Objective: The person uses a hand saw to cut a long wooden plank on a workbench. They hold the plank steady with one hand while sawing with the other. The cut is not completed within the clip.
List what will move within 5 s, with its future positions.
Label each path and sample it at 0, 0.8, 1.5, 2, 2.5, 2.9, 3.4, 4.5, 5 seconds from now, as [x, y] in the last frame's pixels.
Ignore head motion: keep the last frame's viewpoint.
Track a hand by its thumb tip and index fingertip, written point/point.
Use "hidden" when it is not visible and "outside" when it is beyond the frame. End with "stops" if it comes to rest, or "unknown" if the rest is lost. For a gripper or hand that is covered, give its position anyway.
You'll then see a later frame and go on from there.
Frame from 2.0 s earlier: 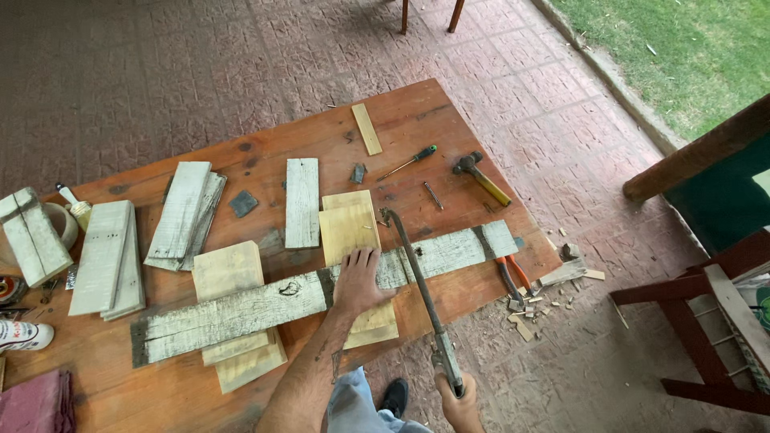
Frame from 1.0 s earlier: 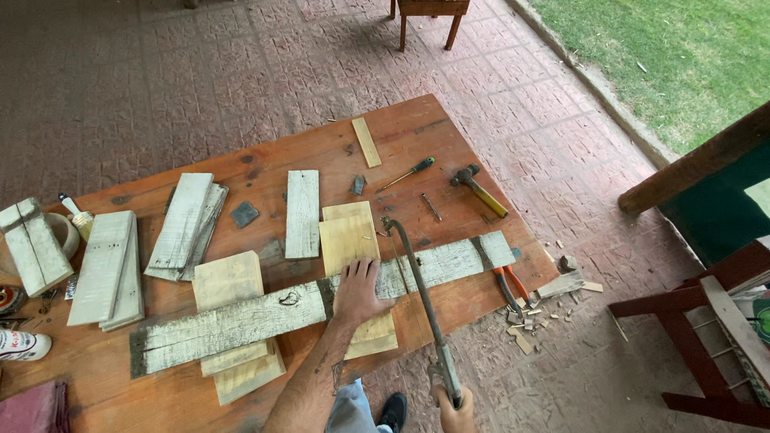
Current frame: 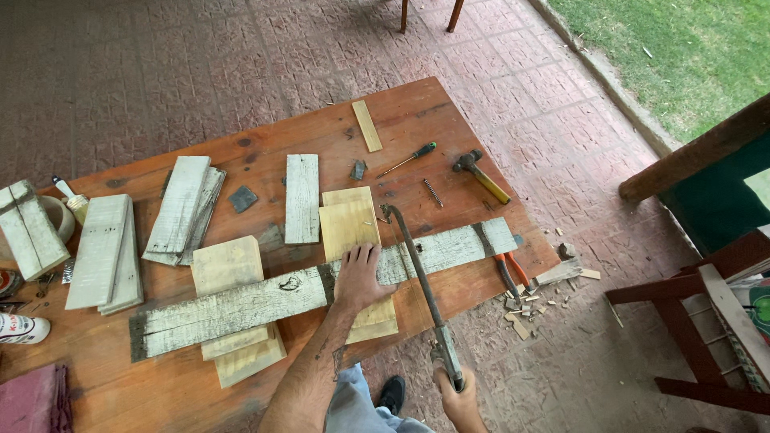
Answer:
metal hacksaw: [431, 302] [441, 297] [429, 300] [432, 298] [430, 299] [431, 299] [412, 249] [417, 270] [435, 293]
right hand: [437, 368]/[450, 387] [446, 367]/[447, 385] [442, 364]/[445, 375] [433, 343]/[433, 353] [440, 371]/[446, 378] [439, 365]/[445, 382] [419, 308]/[432, 326] [424, 332]/[437, 346] [444, 363]/[452, 370]

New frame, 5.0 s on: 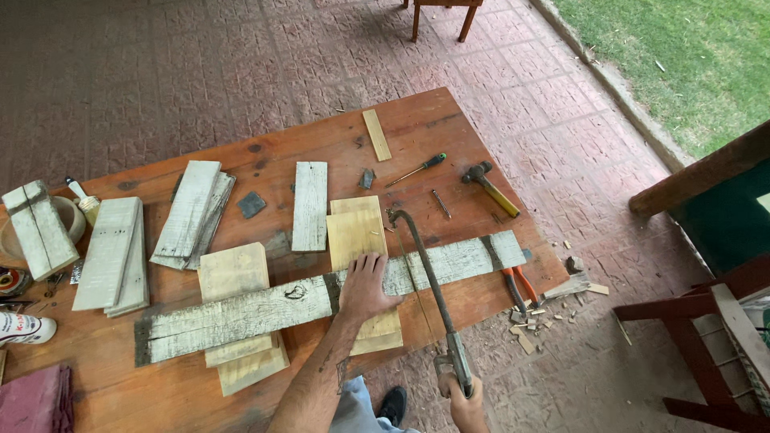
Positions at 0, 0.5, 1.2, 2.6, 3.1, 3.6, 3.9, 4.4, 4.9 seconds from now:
metal hacksaw: [442, 304] [431, 295] [425, 278] [435, 292] [433, 292] [435, 304] [423, 270] [421, 264] [425, 275]
right hand: [448, 377]/[456, 384] [438, 364]/[448, 382] [432, 341]/[440, 360] [441, 362]/[449, 378] [440, 361]/[448, 381] [444, 370]/[453, 388] [433, 339]/[442, 356] [433, 333]/[442, 348] [439, 348]/[445, 361]

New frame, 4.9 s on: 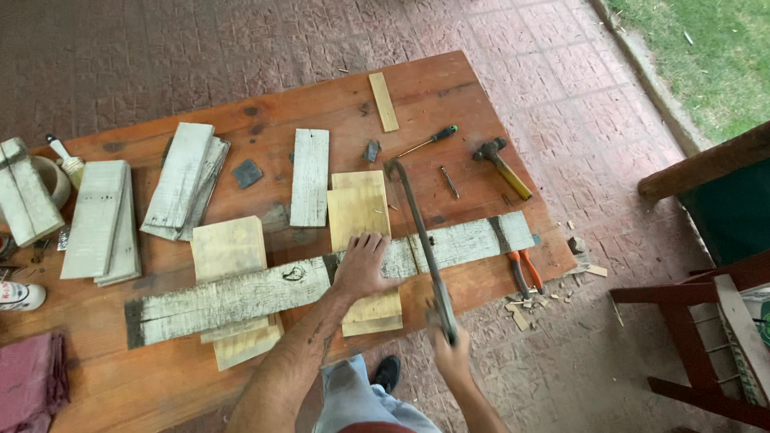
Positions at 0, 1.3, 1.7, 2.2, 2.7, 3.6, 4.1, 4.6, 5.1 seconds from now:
metal hacksaw: [428, 254] [426, 229] [426, 241] [425, 247] [440, 280] [438, 284] [434, 246] [437, 271] [436, 265]
right hand: [438, 329]/[444, 343] [435, 304]/[441, 321] [437, 307]/[441, 327] [430, 306]/[439, 329] [442, 334]/[453, 362] [443, 345]/[455, 371] [438, 310]/[435, 328] [439, 337]/[443, 360] [435, 326]/[437, 347]

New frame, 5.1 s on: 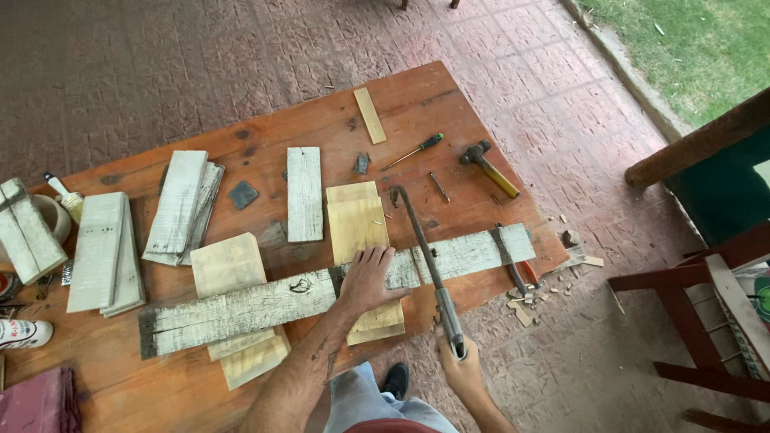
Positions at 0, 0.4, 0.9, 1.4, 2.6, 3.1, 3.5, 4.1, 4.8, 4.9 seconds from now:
metal hacksaw: [434, 273] [453, 304] [443, 295] [432, 263] [435, 273] [456, 317] [446, 308] [445, 284] [441, 273] [455, 305]
right hand: [438, 332]/[442, 353] [457, 364]/[461, 387] [452, 352]/[459, 377] [441, 327]/[448, 350] [441, 332]/[448, 354] [462, 371]/[460, 381] [456, 373]/[461, 393] [451, 347]/[456, 366] [447, 330]/[448, 348] [460, 366]/[457, 382]

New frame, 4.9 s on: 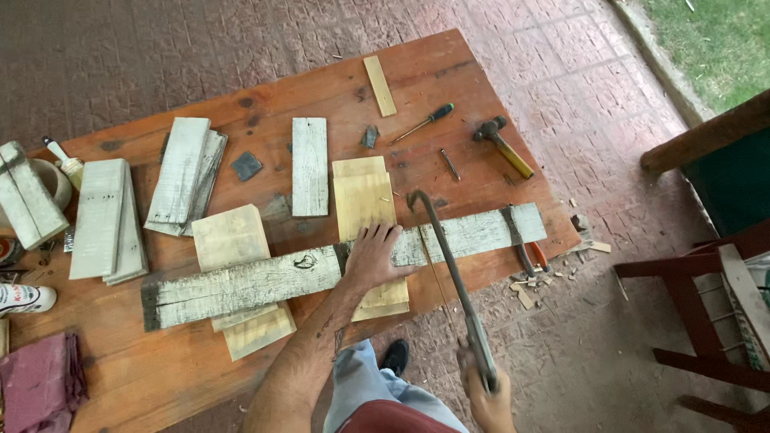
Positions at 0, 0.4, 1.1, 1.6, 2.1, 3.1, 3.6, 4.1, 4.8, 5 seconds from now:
metal hacksaw: [462, 290] [463, 303] [459, 300] [439, 243] [438, 250] [440, 257] [452, 266] [457, 274] [434, 227] [458, 289]
right hand: [465, 352]/[461, 367] [468, 360]/[467, 384] [463, 362]/[461, 375] [443, 307]/[448, 324] [448, 323]/[457, 343] [447, 322]/[455, 343] [464, 336]/[462, 345] [469, 340]/[473, 363] [446, 289]/[450, 312] [466, 346]/[472, 367]

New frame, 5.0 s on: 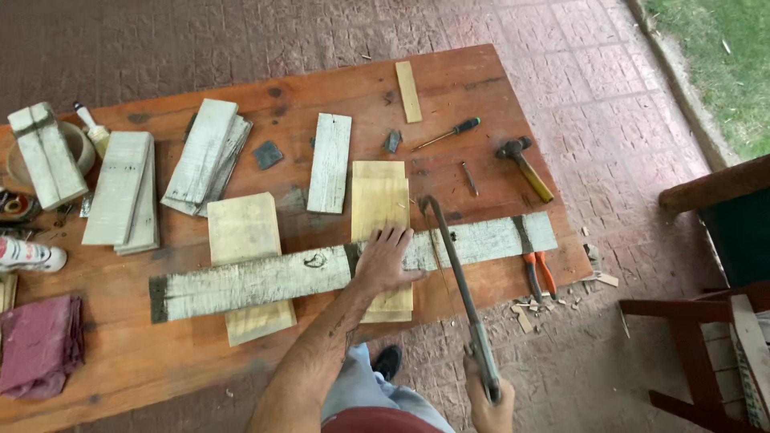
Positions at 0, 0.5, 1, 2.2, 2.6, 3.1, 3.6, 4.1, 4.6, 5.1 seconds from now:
metal hacksaw: [466, 297] [465, 259] [447, 239] [469, 292] [457, 259] [452, 259] [459, 255] [458, 254] [460, 246] [462, 246]
right hand: [465, 355]/[469, 378] [470, 318]/[472, 339] [452, 296]/[453, 319] [469, 354]/[481, 388] [456, 317]/[469, 347] [453, 318]/[466, 343] [461, 308]/[472, 336] [460, 307]/[474, 335] [463, 298]/[477, 324] [465, 294]/[480, 323]

